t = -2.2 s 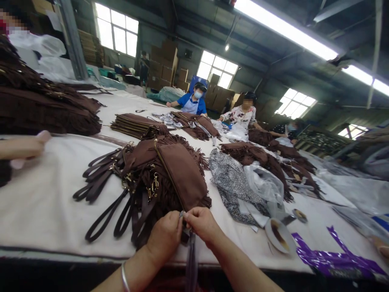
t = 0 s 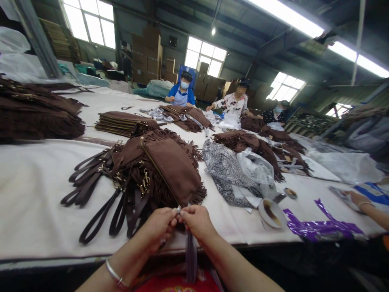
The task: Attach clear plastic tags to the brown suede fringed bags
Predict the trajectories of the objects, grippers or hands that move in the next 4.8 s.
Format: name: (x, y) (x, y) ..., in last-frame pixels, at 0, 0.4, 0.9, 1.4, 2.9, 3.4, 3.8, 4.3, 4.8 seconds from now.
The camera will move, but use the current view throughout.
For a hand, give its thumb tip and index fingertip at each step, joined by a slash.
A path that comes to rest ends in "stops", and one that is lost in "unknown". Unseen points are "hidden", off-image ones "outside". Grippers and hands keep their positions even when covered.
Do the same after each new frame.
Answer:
brown suede fringed bag: (173, 170) (174, 170) (172, 172) (175, 172) (247, 145) stops
brown suede fringed bag: hidden hidden hidden hidden (193, 157) (164, 160) (153, 162) (172, 167) (181, 170)
left hand: (179, 208)/(179, 219) (180, 210)/(179, 222) (178, 214)/(178, 228) (178, 216)/(171, 224) (204, 138)/(203, 138) (132, 177)/(132, 171) (136, 179)/(136, 188) (175, 200)/(173, 215) (178, 199)/(181, 204)
right hand: (182, 214)/(179, 219) (183, 216)/(182, 224) (181, 212)/(186, 227) (181, 212)/(183, 227) unknown

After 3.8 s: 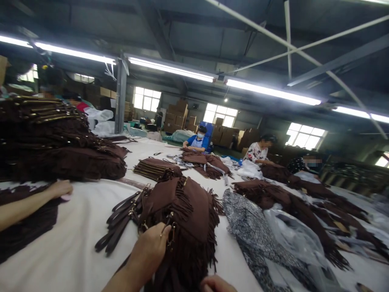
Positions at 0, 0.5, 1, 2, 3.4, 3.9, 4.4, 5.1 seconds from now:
brown suede fringed bag: (185, 213) (201, 221) (208, 225) hidden hidden hidden (209, 221) (209, 222)
small clear plastic tag: hidden hidden hidden hidden hidden hidden (252, 266) outside
left hand: (171, 229)/(169, 240) (205, 263)/(202, 286) (206, 264)/(209, 272) unknown

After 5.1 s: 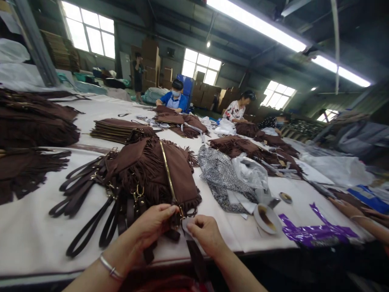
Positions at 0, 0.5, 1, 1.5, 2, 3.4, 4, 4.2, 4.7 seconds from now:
small clear plastic tag: (188, 227) (183, 233) (181, 233) (175, 224) (168, 223) (170, 203) (167, 208) stops
left hand: (180, 209)/(179, 214) (182, 208)/(173, 219) (183, 209)/(177, 219) (175, 216)/(173, 221) (165, 215)/(164, 225) (177, 200)/(169, 208) (163, 201)/(173, 214) (163, 198)/(169, 213) (170, 204)/(170, 217)
right hand: (189, 225)/(190, 233) (183, 230)/(185, 239) (182, 231)/(182, 238) (175, 212)/(176, 221) (173, 212)/(176, 226) (183, 214)/(179, 211) (181, 209)/(178, 209) (176, 209)/(174, 208) (185, 205)/(180, 202)

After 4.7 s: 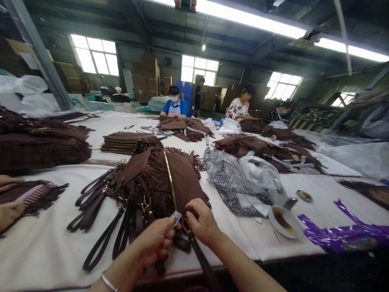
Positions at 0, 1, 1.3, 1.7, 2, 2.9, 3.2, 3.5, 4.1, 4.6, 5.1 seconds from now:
small clear plastic tag: (175, 219) (166, 234) (165, 235) (163, 237) (164, 234) (168, 230) (170, 224) (171, 221) (166, 223) (167, 222) (171, 221)
left hand: (176, 213)/(178, 227) (161, 240)/(161, 248) (160, 244)/(161, 252) (156, 232)/(161, 247) (161, 236)/(160, 246) (174, 218)/(172, 229) (173, 234)/(169, 227) (168, 226)/(173, 231) (168, 227)/(174, 222) (167, 225)/(171, 215) (171, 221)/(173, 230)
right hand: (192, 213)/(186, 210) (178, 220)/(170, 221) (178, 220)/(170, 219) (177, 223)/(168, 223) (177, 222)/(169, 221) (177, 221)/(171, 222) (176, 222)/(170, 224) (178, 219)/(172, 219) (174, 221)/(171, 223) (176, 221)/(174, 227) (181, 212)/(179, 217)

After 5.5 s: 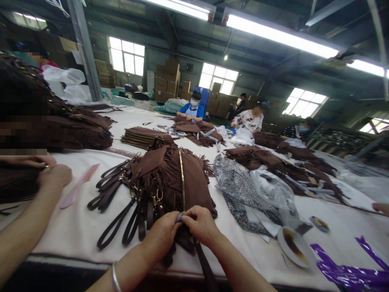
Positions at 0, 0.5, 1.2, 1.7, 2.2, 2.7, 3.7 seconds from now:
left hand: (181, 221)/(184, 222) (180, 222)/(182, 225) (183, 225)/(182, 226) (183, 216)/(179, 228) (181, 212)/(183, 222) stops
right hand: (184, 217)/(183, 219) (186, 220)/(186, 221) (183, 213)/(185, 220) (183, 222)/(179, 214) (193, 208)/(188, 211) (186, 216)/(182, 218) (185, 216)/(183, 219)

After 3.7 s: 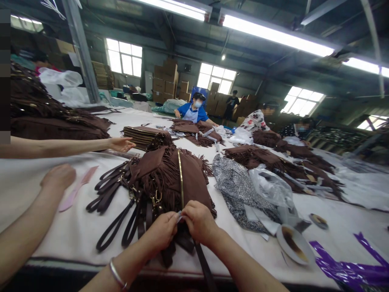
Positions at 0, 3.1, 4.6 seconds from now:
left hand: (182, 212)/(180, 224) (192, 212)/(190, 211) (171, 227)/(176, 230)
right hand: (184, 216)/(182, 219) (312, 227)/(311, 229) (180, 221)/(181, 225)

